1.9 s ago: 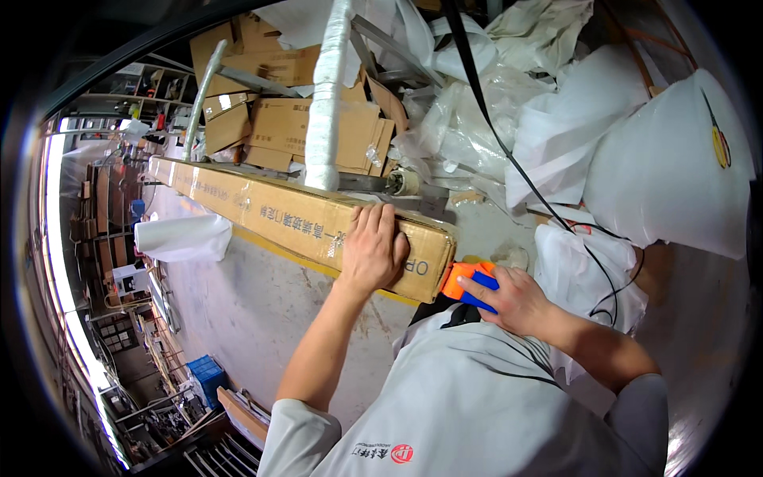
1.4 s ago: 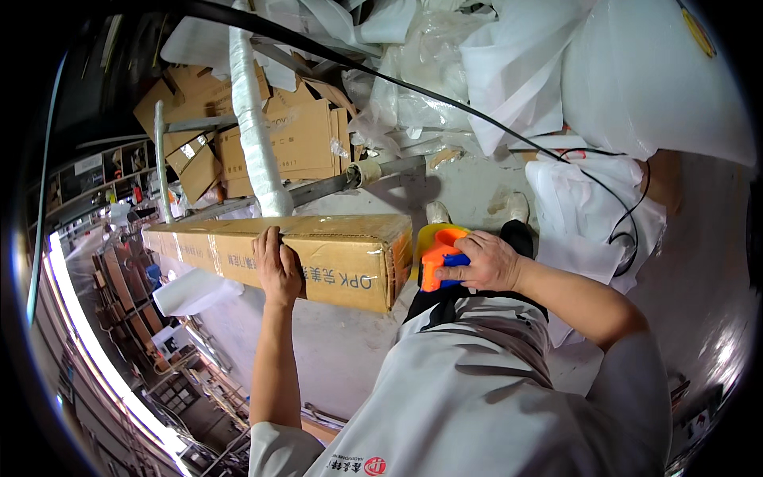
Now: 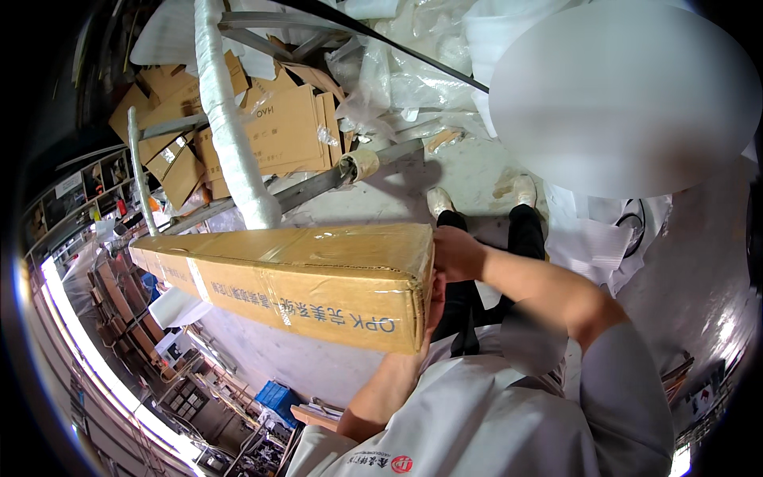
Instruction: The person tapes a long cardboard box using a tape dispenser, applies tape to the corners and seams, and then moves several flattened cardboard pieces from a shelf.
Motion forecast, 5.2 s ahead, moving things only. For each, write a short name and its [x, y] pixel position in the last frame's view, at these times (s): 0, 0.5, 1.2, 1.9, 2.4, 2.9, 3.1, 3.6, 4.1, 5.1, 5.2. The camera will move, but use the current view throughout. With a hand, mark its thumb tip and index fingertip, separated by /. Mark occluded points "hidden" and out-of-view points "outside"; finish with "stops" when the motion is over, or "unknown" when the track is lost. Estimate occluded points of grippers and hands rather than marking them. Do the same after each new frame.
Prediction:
long cardboard box: [284, 280] [275, 283] [253, 299] [253, 299] [253, 299] [253, 299] [253, 299] [253, 299] [273, 285] [283, 274] [283, 277]
orange and blue tape dispenser: [464, 247] [496, 263] [544, 318] [536, 326] [524, 331] [499, 320] [482, 316] [475, 312] [466, 314] [433, 233] [433, 231]
left hand: [399, 277]/[412, 265] [349, 259]/[356, 246] [485, 324]/[494, 328] [428, 336]/[443, 338] [491, 357]/[495, 354] [253, 365]/[267, 370] [267, 312]/[269, 320] [257, 298]/[229, 292] [272, 270]/[243, 256] [423, 284]/[438, 272] [417, 280]/[433, 266]
right hand: [428, 271]/[420, 261] [503, 288]/[488, 258] [556, 332]/[552, 341] [556, 331]/[537, 354] [546, 343]/[524, 361] [528, 345]/[493, 335] [512, 342]/[476, 326] [502, 342]/[465, 321] [491, 336]/[452, 327] [436, 265]/[421, 253] [435, 265]/[424, 253]

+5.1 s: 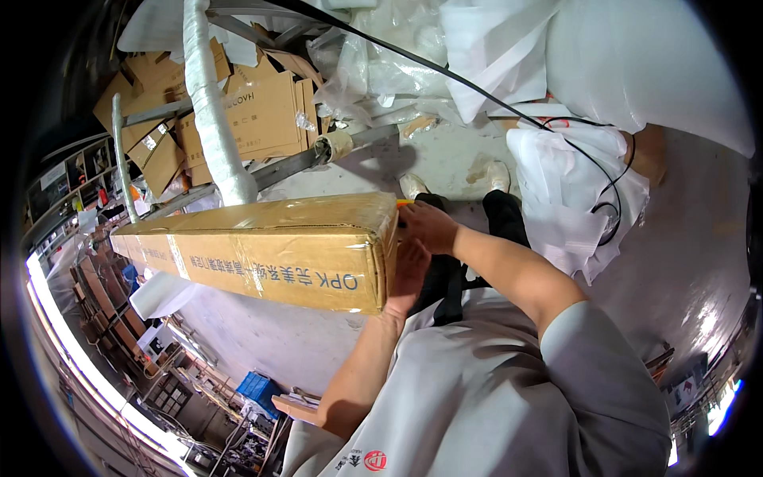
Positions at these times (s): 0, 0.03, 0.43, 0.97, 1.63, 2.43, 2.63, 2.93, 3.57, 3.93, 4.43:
long cardboard box: [260, 248] [259, 251] [259, 248] [245, 225] [204, 184] [162, 205] [162, 205] [162, 205] [163, 210] [158, 211] [151, 194]
orange and blue tape dispenser: [404, 210] [405, 208] [454, 206] [515, 204] [472, 211] [208, 327] [183, 328] [157, 291] [153, 229] [153, 194] [161, 143]
left hand: [394, 258]/[409, 247] [388, 254]/[404, 241] [371, 241]/[382, 229] [319, 249]/[327, 229] [330, 201]/[335, 178] [229, 325]/[227, 306] [195, 337]/[194, 319] [166, 302]/[167, 287] [171, 210]/[169, 200] [169, 211]/[168, 202] [161, 207]/[165, 198]
right hand: [408, 242]/[393, 230] [406, 241]/[396, 229] [393, 233]/[383, 224] [520, 224]/[511, 194] [497, 250]/[489, 214] [206, 329]/[190, 305] [180, 329]/[170, 304] [158, 298]/[152, 277] [144, 222]/[145, 203] [146, 192]/[152, 175] [159, 144]/[166, 146]

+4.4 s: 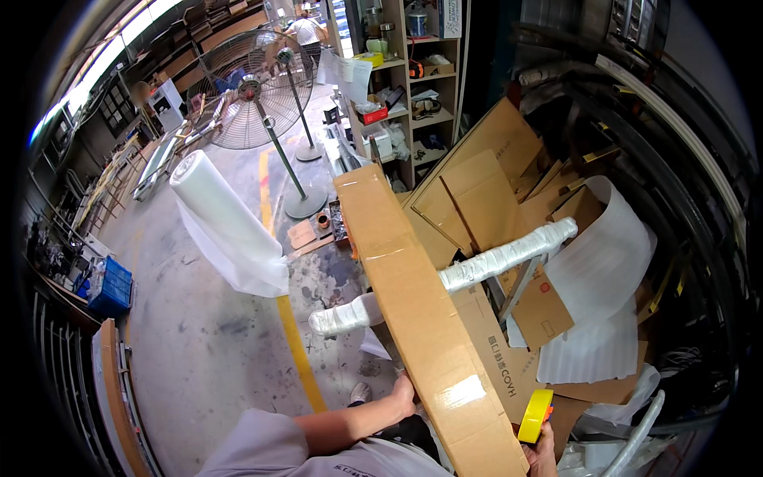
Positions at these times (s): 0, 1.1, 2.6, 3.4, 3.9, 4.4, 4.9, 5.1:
long cardboard box: [447, 370] [418, 318] stops
orange and blue tape dispenser: [536, 417] [430, 309] [430, 262] [425, 261] [424, 259] [421, 254] [427, 262] [461, 311]
left hand: [412, 366]/[427, 371] [402, 296]/[403, 290] [372, 170]/[366, 173] [368, 169]/[363, 165] [370, 176]/[375, 169] [414, 216]/[397, 220] [424, 243]/[408, 241] [419, 233]/[403, 231]
right hand: [540, 424]/[528, 418] [430, 333]/[455, 286] [424, 286]/[432, 258] [423, 272]/[432, 262] [421, 271]/[432, 262] [422, 265]/[427, 258] [428, 275]/[432, 270] [462, 343]/[465, 322]

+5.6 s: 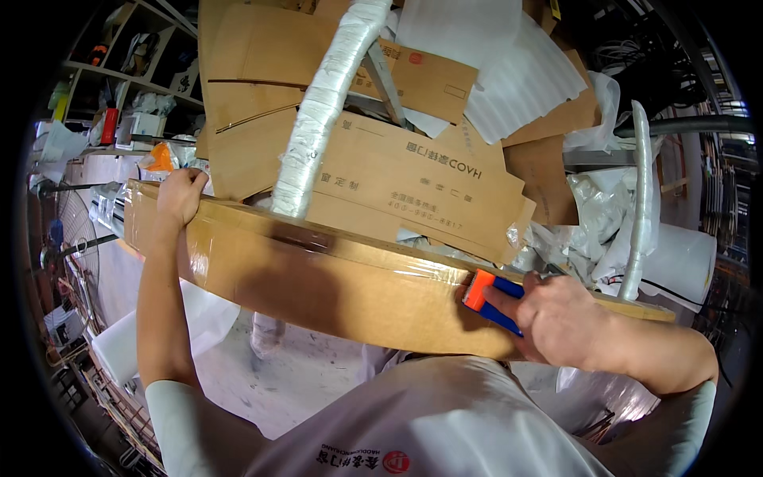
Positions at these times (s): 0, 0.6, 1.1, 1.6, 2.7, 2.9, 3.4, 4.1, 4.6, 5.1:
long cardboard box: [381, 292] [374, 292] [481, 319] [486, 315] [418, 282] stops
orange and blue tape dispenser: [495, 301] [485, 292] [492, 296] [656, 306] [619, 334] [616, 336] [595, 322] [566, 303] [565, 301] [574, 310]
left hand: [204, 174]/[200, 179] [305, 195]/[290, 210] [405, 213]/[379, 232] [385, 213]/[360, 228] [609, 352]/[606, 339] [603, 342]/[596, 340] [412, 263]/[416, 276] [393, 253]/[385, 259] [443, 239]/[423, 222] [490, 244]/[455, 253]
right hand: [528, 332]/[514, 305] [507, 317]/[501, 298] [519, 321]/[510, 305] [656, 329]/[661, 296] [613, 351]/[624, 343] [610, 354]/[620, 347] [604, 343]/[596, 319] [583, 328]/[569, 298] [580, 323]/[577, 305] [593, 328]/[589, 313]

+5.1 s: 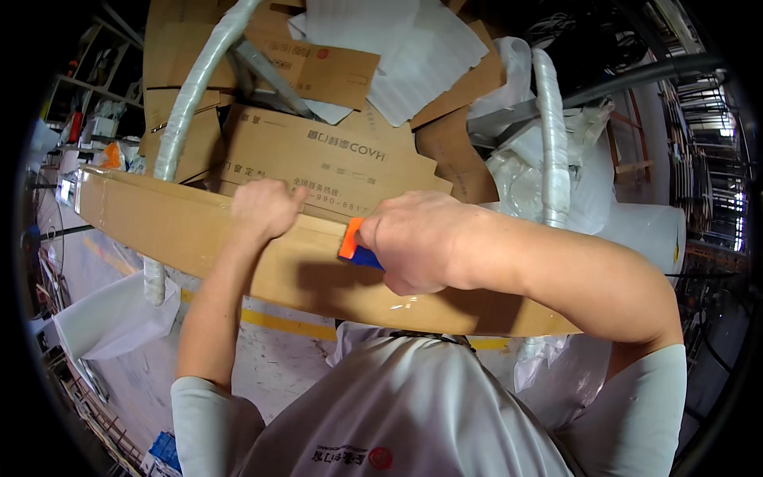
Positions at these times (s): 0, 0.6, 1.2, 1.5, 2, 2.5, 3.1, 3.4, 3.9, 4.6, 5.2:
long cardboard box: [310, 262] [360, 284] [384, 286] [515, 298] stops
orange and blue tape dispenser: [366, 244] [565, 296] [556, 285] [557, 288] [619, 292] [618, 295] [618, 295] [619, 297] [651, 305] [646, 315] [640, 312]
left hand: [301, 189]/[277, 203] [257, 182]/[247, 182] [314, 196]/[300, 206] [473, 234]/[446, 244] [460, 228]/[434, 228] [455, 226]/[432, 227] [570, 267]/[550, 274] [578, 264]/[557, 272] [596, 271]/[578, 279] [638, 316]/[635, 318] [614, 296]/[612, 298]
right hand: [407, 273]/[402, 254] [583, 311]/[570, 292] [569, 303]/[566, 293] [569, 299]/[566, 289] [627, 308]/[620, 294] [628, 307]/[625, 301] [629, 300]/[623, 298] [630, 302]/[625, 299] [652, 316]/[653, 299] [642, 325]/[652, 316] [640, 325]/[644, 312]

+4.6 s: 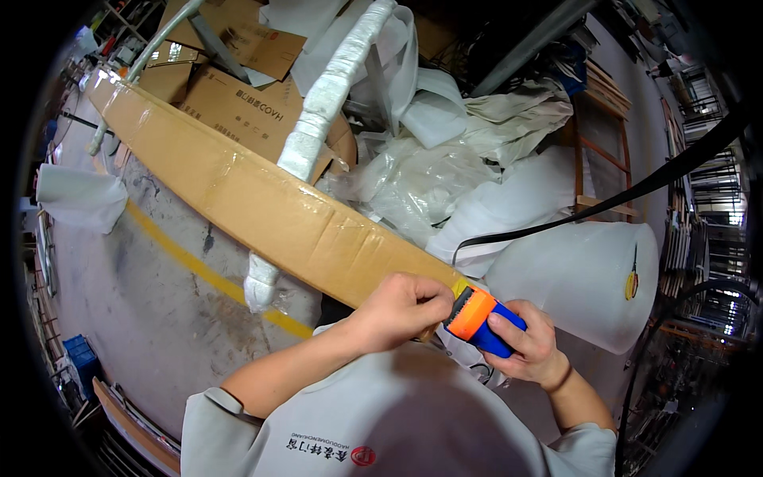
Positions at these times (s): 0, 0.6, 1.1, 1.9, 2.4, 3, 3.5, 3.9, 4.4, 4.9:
orange and blue tape dispenser: [484, 320] [474, 313] [458, 280] [450, 278] [499, 306] [470, 305] [456, 296] [467, 356] hidden hidden
left hand: [446, 305]/[448, 315] [365, 227]/[364, 232] [329, 202]/[314, 206] [288, 181]/[281, 180] [393, 233]/[371, 230] [452, 296]/[447, 280] [443, 315]/[439, 299] [427, 315]/[425, 308] [453, 312]/[448, 294] [463, 264]/[448, 254]
right hand: [486, 348]/[489, 319] [482, 349]/[476, 308] [474, 309]/[464, 278] [465, 305]/[464, 280] [517, 335]/[500, 301] [474, 326]/[465, 300] [463, 312]/[453, 298] [466, 370]/[468, 362] [405, 388]/[411, 380] [389, 370]/[395, 364]

